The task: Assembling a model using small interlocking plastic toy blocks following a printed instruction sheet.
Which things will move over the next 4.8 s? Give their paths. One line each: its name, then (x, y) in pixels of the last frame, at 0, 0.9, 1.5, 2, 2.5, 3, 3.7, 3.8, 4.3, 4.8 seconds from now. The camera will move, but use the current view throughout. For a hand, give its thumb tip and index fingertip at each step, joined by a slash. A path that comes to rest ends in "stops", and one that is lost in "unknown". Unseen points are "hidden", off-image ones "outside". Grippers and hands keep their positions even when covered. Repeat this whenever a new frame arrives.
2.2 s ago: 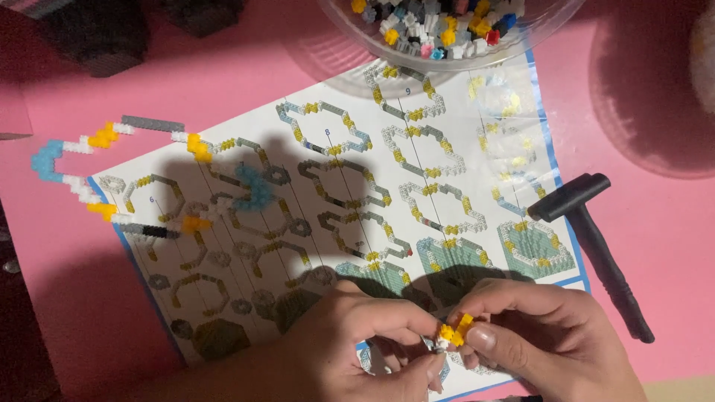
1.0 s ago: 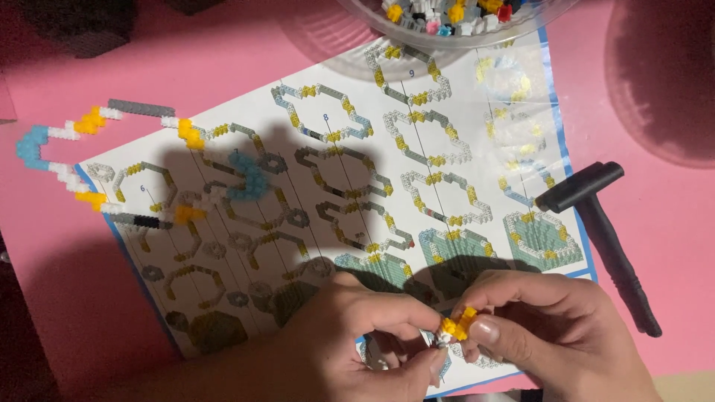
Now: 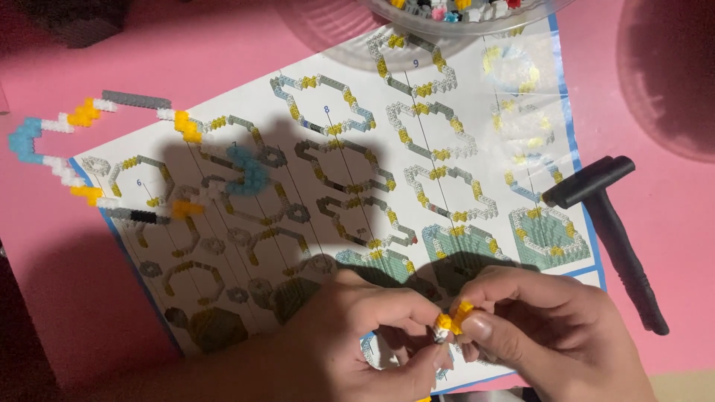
multicolored block strip with yellow ends: (441, 337) (438, 353) (436, 357) (443, 355) (444, 352) (438, 311) (395, 314) (381, 301) (388, 290) (390, 298)
left hand: (444, 350)/(457, 348) (448, 347)/(440, 362) (447, 338)/(445, 366) (462, 352)/(483, 352) (468, 367)/(491, 328) (430, 294)/(427, 294) (466, 348)/(485, 304) (434, 310)/(456, 281) (440, 322)/(470, 313) (443, 331)/(472, 324)
right hand: (471, 327)/(459, 307) (463, 328)/(452, 311) (454, 325)/(447, 324) (478, 309)/(465, 335) (456, 334)/(465, 331) (486, 383)/(487, 340) (454, 334)/(471, 325) (437, 335)/(460, 309) outside outside

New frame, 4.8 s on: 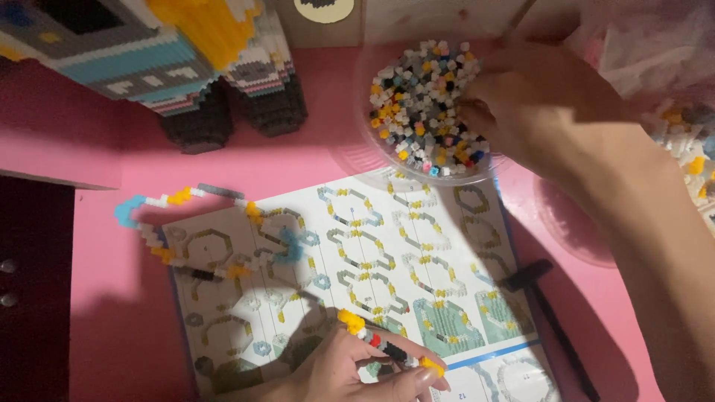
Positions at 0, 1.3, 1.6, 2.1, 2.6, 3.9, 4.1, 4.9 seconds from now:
multicolored block strip with yellow ends: (387, 346) (391, 349) (390, 348) (389, 349) (377, 327) (383, 322) stops
small yellow block: hidden hidden hidden hidden hidden (511, 375) (501, 373) (462, 365)
left hand: (423, 368)/(443, 370) (425, 369)/(441, 370) (425, 369)/(441, 369) (422, 369)/(440, 371) (418, 350)/(431, 367) (418, 346)/(438, 352) (420, 351)/(437, 359) (420, 354)/(439, 365)
right hand: (465, 103)/(492, 121) (443, 97)/(427, 87) (403, 92)/(420, 99) (396, 103)/(400, 105) unknown

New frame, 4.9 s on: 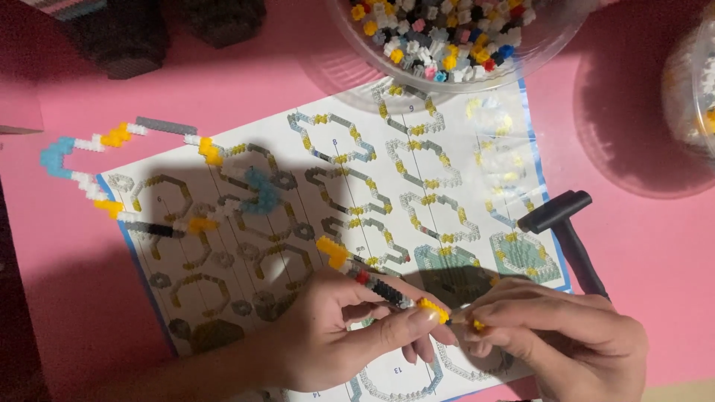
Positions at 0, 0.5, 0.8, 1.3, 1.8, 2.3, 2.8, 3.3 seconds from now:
multicolored block strip with yellow ends: (381, 287) (384, 293) (388, 298) (394, 306) (398, 311) (390, 295) stops
small yellow block: (478, 325) (459, 323) (447, 322) (451, 328) (452, 341) (458, 338) (451, 335) (448, 335)
left hand: (427, 319)/(450, 329) (430, 326)/(448, 338) (431, 332)/(447, 345) (433, 333)/(451, 355) (439, 344)/(438, 371) (432, 330)/(441, 358) (427, 327)/(443, 352) (426, 328)/(434, 357)
right hand: (484, 335)/(483, 315) (463, 324)/(445, 313) (455, 332)/(452, 315) (456, 342)/(448, 319) (460, 354)/(451, 342) (466, 340)/(456, 336) (458, 332)/(451, 338) (462, 346)/(454, 333)

